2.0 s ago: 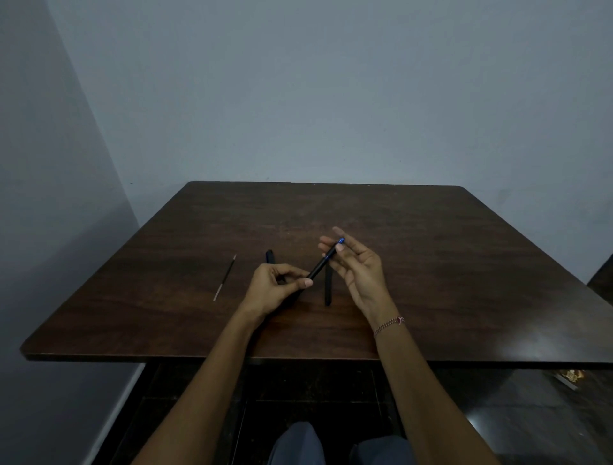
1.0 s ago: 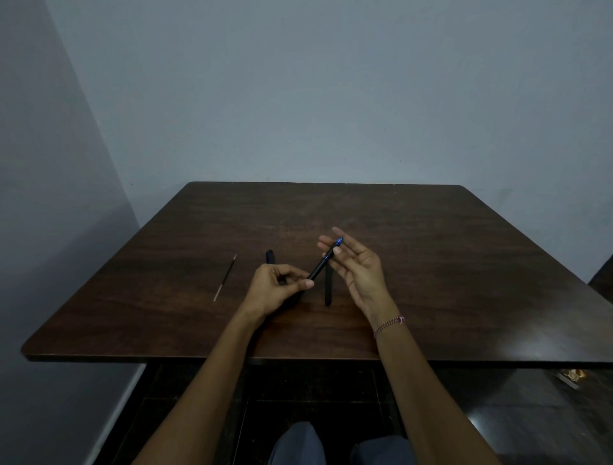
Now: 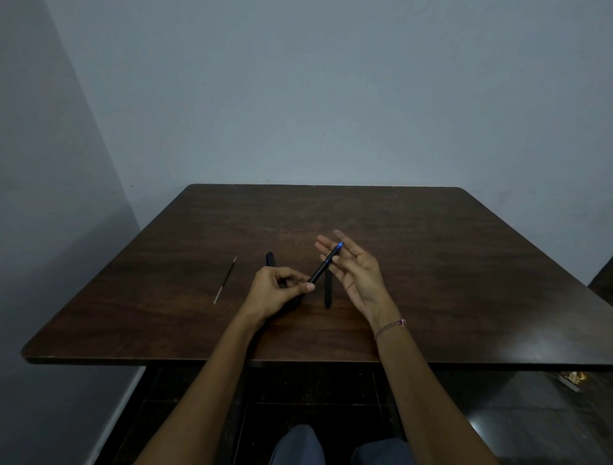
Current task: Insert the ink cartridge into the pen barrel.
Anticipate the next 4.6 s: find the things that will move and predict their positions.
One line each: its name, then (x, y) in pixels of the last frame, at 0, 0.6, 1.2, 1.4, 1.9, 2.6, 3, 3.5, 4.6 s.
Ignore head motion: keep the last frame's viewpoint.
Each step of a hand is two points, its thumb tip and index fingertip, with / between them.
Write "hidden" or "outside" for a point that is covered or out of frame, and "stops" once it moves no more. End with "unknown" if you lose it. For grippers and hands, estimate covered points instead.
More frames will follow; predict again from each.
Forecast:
black pen with blue tip: (319, 271) (318, 274) (319, 273) (320, 275) (319, 271) (321, 276) (315, 268) (317, 271) (257, 239)
left hand: (313, 286)/(310, 280) (312, 288)/(310, 282) (313, 289)/(310, 283) (314, 291)/(311, 285) (312, 287)/(309, 282) (315, 290)/(311, 283) (310, 285)/(307, 278) (312, 285)/(309, 279) (262, 251)/(258, 250)
right hand: (332, 258)/(334, 231) (339, 247)/(335, 238) (335, 249)/(331, 240) (333, 252)/(338, 249) (332, 256)/(329, 236) (328, 256)/(339, 254) (333, 253)/(329, 238) (331, 252)/(333, 242) (272, 262)/(276, 263)

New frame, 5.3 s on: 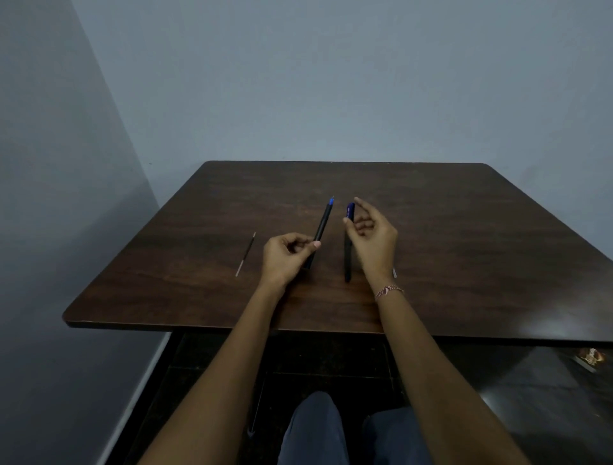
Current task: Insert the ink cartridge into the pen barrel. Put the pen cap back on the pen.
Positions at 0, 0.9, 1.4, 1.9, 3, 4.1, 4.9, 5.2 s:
black pen with blue tip: (320, 231) (334, 244) (334, 243) (328, 238) (337, 235) (365, 237) (451, 257) (453, 255)
black pen cap with blue clip: (351, 214) (368, 208) (371, 209) (350, 215) (368, 207) (384, 207) (440, 238) (442, 236)
left hand: (318, 243)/(315, 241) (329, 259)/(324, 250) (329, 259)/(321, 250) (325, 254)/(318, 246) (323, 259)/(320, 242) (357, 265)/(353, 249) (470, 291)/(453, 287) (476, 284)/(459, 281)
right hand: (346, 222)/(355, 201) (365, 209)/(381, 200) (366, 211)/(380, 203) (338, 223)/(355, 205) (341, 223)/(374, 198) (369, 219)/(390, 201) (447, 222)/(438, 235) (456, 219)/(452, 232)

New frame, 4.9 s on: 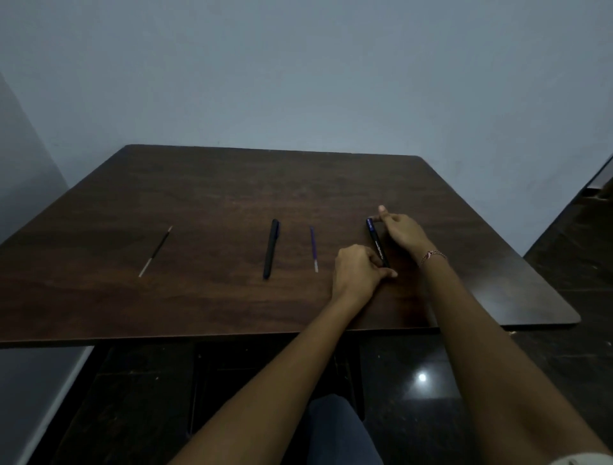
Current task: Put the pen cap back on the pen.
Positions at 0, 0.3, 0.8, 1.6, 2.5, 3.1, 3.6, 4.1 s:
black pen barrel: (270, 252) (270, 252) (270, 252) hidden (266, 227) (248, 225) (244, 236) (243, 226)
black pen cap with blue clip: (275, 228) (275, 228) (275, 228) hidden (263, 208) (232, 203) (226, 197) (225, 197)
left hand: (392, 278)/(378, 274) (398, 270)/(383, 268) (396, 270)/(382, 269) (284, 206)/(280, 210) (256, 210)/(257, 211) (236, 208)/(241, 203) (232, 198)/(237, 202) (229, 199)/(228, 197)
right hand: (376, 210)/(371, 223) (385, 207)/(383, 220) (387, 207)/(381, 220) (311, 210)/(308, 210) (267, 243)/(271, 224) (254, 236)/(258, 232) (245, 243)/(255, 241) (249, 240)/(255, 239)

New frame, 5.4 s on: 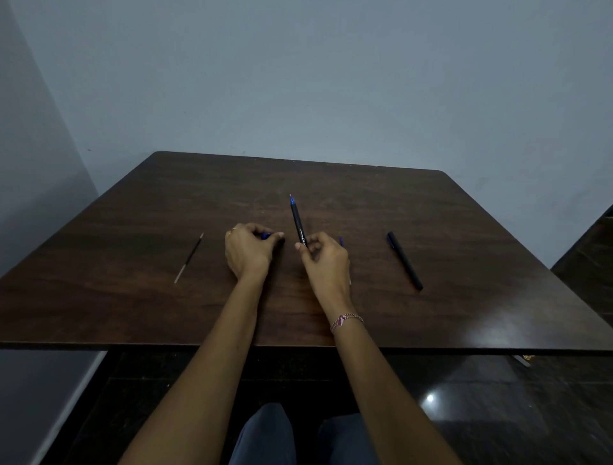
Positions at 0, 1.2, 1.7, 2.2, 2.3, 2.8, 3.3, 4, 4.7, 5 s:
black pen barrel: (301, 231) (285, 236) (281, 242) (285, 238) (284, 240) (287, 237) (281, 244) (283, 237) stops
blue and black pen tip section: (293, 202) (274, 209) (265, 214) (271, 209) (268, 211) (273, 208) (262, 212) (268, 207) stops
left hand: (282, 230)/(272, 232) (276, 216)/(279, 211) (260, 203)/(267, 198) (271, 213)/(269, 202) (272, 213)/(268, 203) (267, 211)/(284, 202) (275, 212)/(266, 212) (270, 212)/(264, 196) (269, 213)/(274, 203) (270, 208)/(272, 199)
right hand: (299, 243)/(305, 244) (284, 253)/(290, 250) (282, 257)/(290, 254) (284, 255)/(292, 252) (283, 256)/(292, 253) (284, 253)/(292, 249) (280, 257)/(284, 244) (283, 252)/(287, 242) stops

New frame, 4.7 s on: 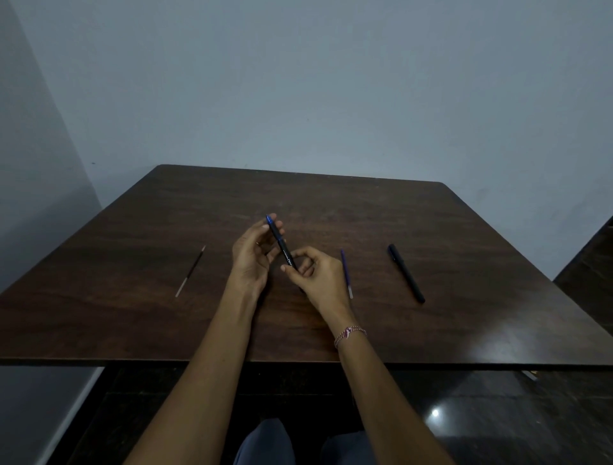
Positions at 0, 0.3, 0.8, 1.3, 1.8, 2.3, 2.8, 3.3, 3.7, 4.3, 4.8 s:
black pen barrel: (285, 250) (286, 251) (289, 263) (287, 268) (285, 274) (296, 264) (295, 263) (290, 268) stops
blue and black pen tip section: (269, 221) (269, 219) (274, 219) (264, 217) (240, 226) hidden hidden hidden hidden hidden hidden
blue ink cartridge: hidden hidden hidden (274, 240) (267, 245) (287, 228) (287, 226) (259, 218) (213, 232) (173, 279) (176, 273)
left hand: (270, 227)/(275, 217) (271, 222)/(273, 213) (277, 228)/(274, 216) (266, 223)/(264, 214) (239, 225)/(232, 214) (276, 229)/(283, 229) (288, 229)/(286, 233) (246, 204)/(245, 208) (209, 215)/(203, 221) (192, 255)/(176, 258) (200, 240)/(185, 244)
right hand: (283, 266)/(288, 256) (282, 266)/(289, 256) (283, 270)/(286, 237) (284, 279)/(280, 247) (281, 282)/(275, 252) (289, 265)/(292, 236) (290, 267)/(292, 238) (282, 271)/(285, 242) stops

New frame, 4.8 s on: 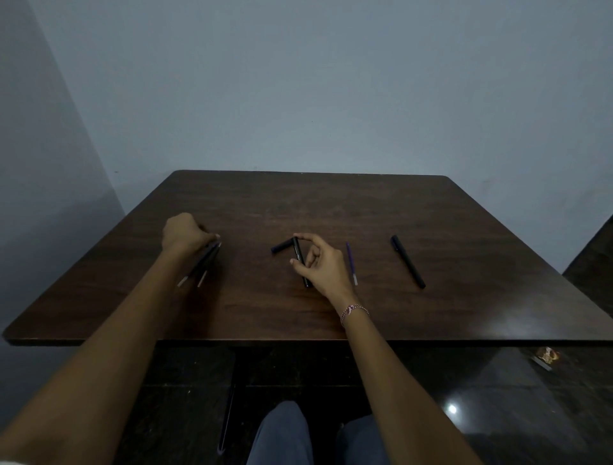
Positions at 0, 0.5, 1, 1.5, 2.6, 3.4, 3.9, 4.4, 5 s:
black pen barrel: (301, 259) (301, 258) (302, 256) (298, 252) (300, 255) (304, 256) (307, 259) (306, 259) (251, 246)
blue ink cartridge: (351, 263) (351, 263) (351, 263) (351, 263) (351, 259) (368, 235) (360, 236) (330, 237) (240, 213)
left hand: (217, 236)/(204, 240) (261, 246)/(250, 229) (263, 234)/(250, 221) (299, 249)/(300, 250) (309, 255)/(302, 252) (312, 261)/(305, 254) (315, 266)/(309, 256) (315, 264)/(308, 255) (254, 244)/(247, 241)
right hand: (293, 259)/(296, 232) (294, 259)/(296, 232) (294, 256)/(298, 228) (295, 255)/(303, 247) (351, 253)/(359, 251) (363, 235)/(353, 235) (352, 235)/(343, 236) (341, 237)/(330, 231) (338, 238)/(327, 235)

